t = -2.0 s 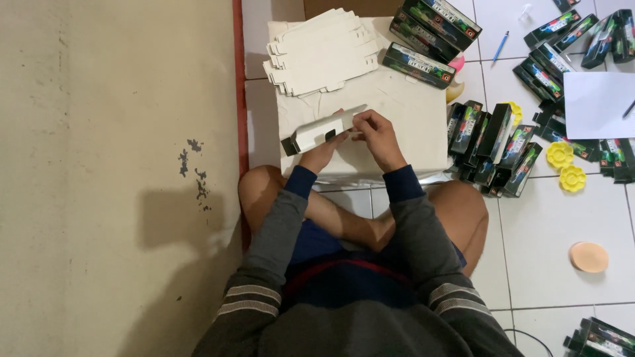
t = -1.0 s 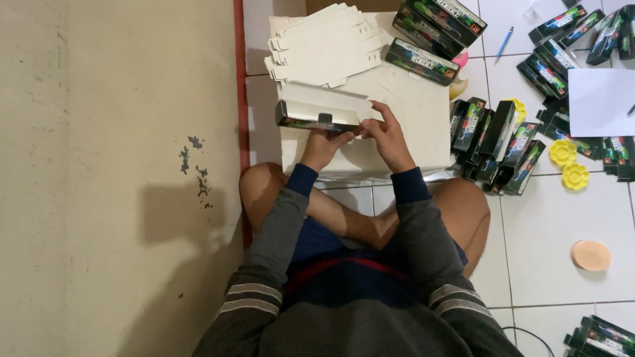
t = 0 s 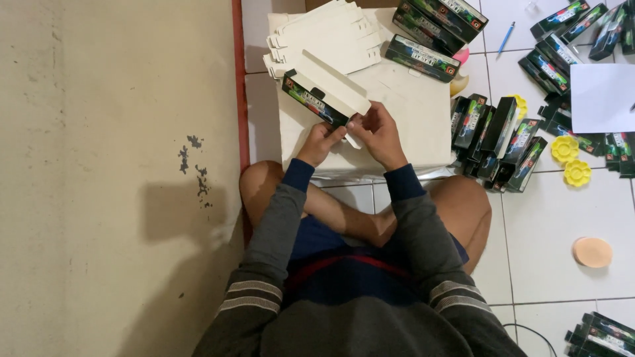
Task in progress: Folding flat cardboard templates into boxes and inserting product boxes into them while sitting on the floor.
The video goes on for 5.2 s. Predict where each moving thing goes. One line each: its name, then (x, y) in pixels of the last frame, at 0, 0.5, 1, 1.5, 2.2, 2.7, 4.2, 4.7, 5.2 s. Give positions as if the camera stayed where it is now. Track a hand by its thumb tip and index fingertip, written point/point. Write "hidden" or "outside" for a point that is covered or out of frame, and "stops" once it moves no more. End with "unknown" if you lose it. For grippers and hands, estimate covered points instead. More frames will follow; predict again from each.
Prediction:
black and green printed carton box: (323, 91) (321, 91) (319, 92) (327, 94) (331, 90) (331, 92) (333, 85) stops
left hand: (347, 127)/(342, 140) (347, 126)/(339, 137) (341, 120)/(333, 136) (341, 129)/(336, 139) (331, 124)/(345, 131) (331, 121)/(346, 131) (322, 119)/(344, 123) (320, 118)/(338, 121) (323, 123)/(336, 120)
right hand: (348, 127)/(358, 107) (351, 129)/(353, 125) (345, 148)/(342, 122) (350, 134)/(354, 121) (349, 130)/(348, 120) (351, 124)/(352, 119) (350, 122)/(349, 121) (347, 127)/(347, 126) (349, 128)/(344, 129)

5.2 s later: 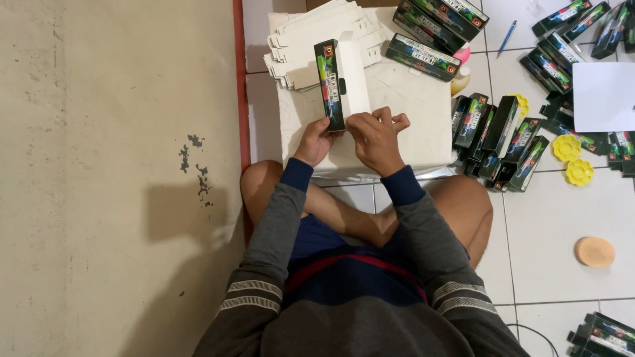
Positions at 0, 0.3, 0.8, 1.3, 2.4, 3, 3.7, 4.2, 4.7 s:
black and green printed carton box: (338, 83) (327, 85) (329, 97) (344, 104) (356, 104) stops
left hand: (325, 120)/(338, 117) (321, 112)/(330, 103) (336, 126)/(334, 114) (321, 112)/(296, 94) (323, 112)/(314, 100) (321, 113)/(319, 101) (322, 98)/(322, 88) (326, 98)/(324, 91) (327, 102)/(319, 89)
right hand: (350, 124)/(345, 125) (351, 123)/(346, 123) (355, 123)/(364, 111) (371, 119)/(386, 114) (389, 103)/(402, 102) (391, 106)/(392, 101) (392, 95)/(395, 82) stops

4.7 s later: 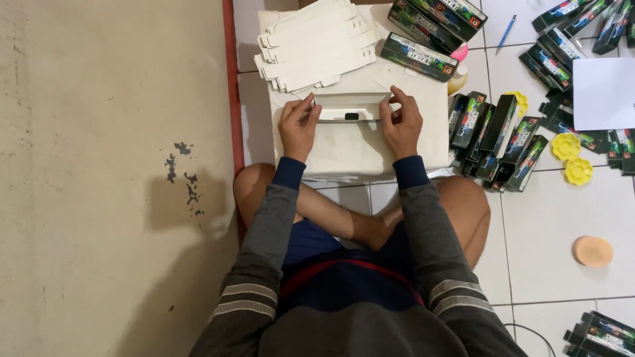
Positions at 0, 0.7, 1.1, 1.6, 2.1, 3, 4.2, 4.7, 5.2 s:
left hand: (319, 106)/(311, 92) (314, 108)/(312, 95) (314, 105)/(314, 98) (313, 107)/(317, 98) (318, 106)/(317, 95) (320, 108)/(323, 102) (329, 112)/(337, 106) (343, 128)/(343, 111) (340, 121)/(345, 112)
right hand: (384, 101)/(391, 87) (393, 100)/(392, 92) (396, 98)/(391, 95) (394, 99)/(387, 89) (384, 101)/(381, 92) (379, 107)/(383, 101) (373, 111)/(372, 103) (371, 117)/(373, 108) (365, 119)/(370, 111)

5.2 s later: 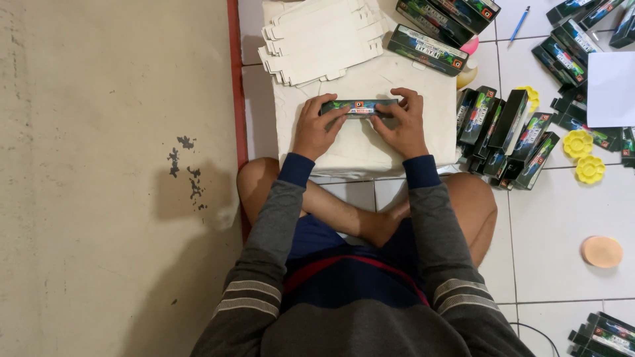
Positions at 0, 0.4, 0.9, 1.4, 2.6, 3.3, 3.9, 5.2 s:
black and green printed carton box: (360, 109) (361, 106) (365, 97) (359, 95) (364, 87) (362, 90) (362, 92) (359, 94)
left hand: (345, 117)/(351, 108) (337, 116)/(336, 93) (333, 109)/(324, 91) (322, 104)/(316, 88) (318, 107)/(321, 91) (318, 105)/(320, 89) (319, 101)/(318, 94) (321, 106)/(315, 91)
right hand: (371, 115)/(377, 107) (378, 114)/(387, 90) (399, 100)/(407, 93) (401, 101)/(400, 89) (411, 100)/(403, 91) (405, 102)/(403, 88) (408, 99)/(402, 91) (399, 105)/(398, 98)

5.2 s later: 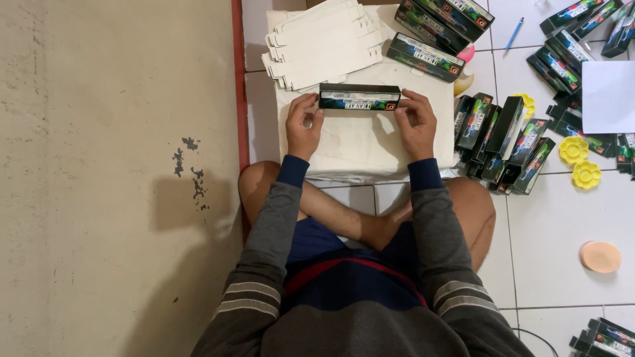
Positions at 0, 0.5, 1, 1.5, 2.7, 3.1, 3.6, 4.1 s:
black and green printed carton box: (359, 97) (361, 104) (378, 97) (572, 143) (541, 166) stops
left hand: (322, 110)/(317, 95) (321, 107)/(320, 102) (323, 111)/(330, 102) (324, 113)/(330, 111) stops
right hand: (398, 108)/(397, 102) (402, 107)/(401, 104) (401, 111)/(426, 88) (539, 167)/(564, 175) (446, 133)/(448, 129) (334, 92)/(333, 76) (339, 87)/(335, 87) (343, 93)/(338, 83)

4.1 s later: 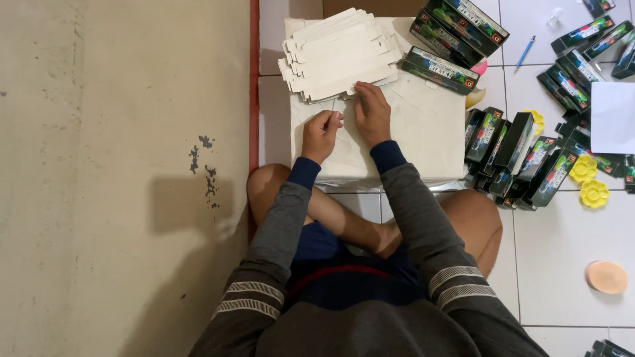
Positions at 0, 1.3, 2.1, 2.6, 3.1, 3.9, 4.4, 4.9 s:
flat carton template, white with printed reverse: (342, 65) (397, 93) (372, 129) (380, 108) (375, 127) (372, 130) (371, 132) (371, 141)
left hand: (337, 113)/(343, 118) (332, 113)/(343, 120) (357, 128)/(360, 120) (326, 110)/(306, 88) (324, 110)/(320, 93) (371, 138)/(362, 113) (366, 142)/(357, 115) (360, 130)/(353, 106)
right hand: (357, 97)/(354, 87) (437, 86)/(440, 79) (382, 104)/(380, 93) (404, 94)/(398, 91) (379, 163)/(370, 152) (375, 129)/(383, 110) (383, 121)/(391, 110) (383, 124)/(389, 111)

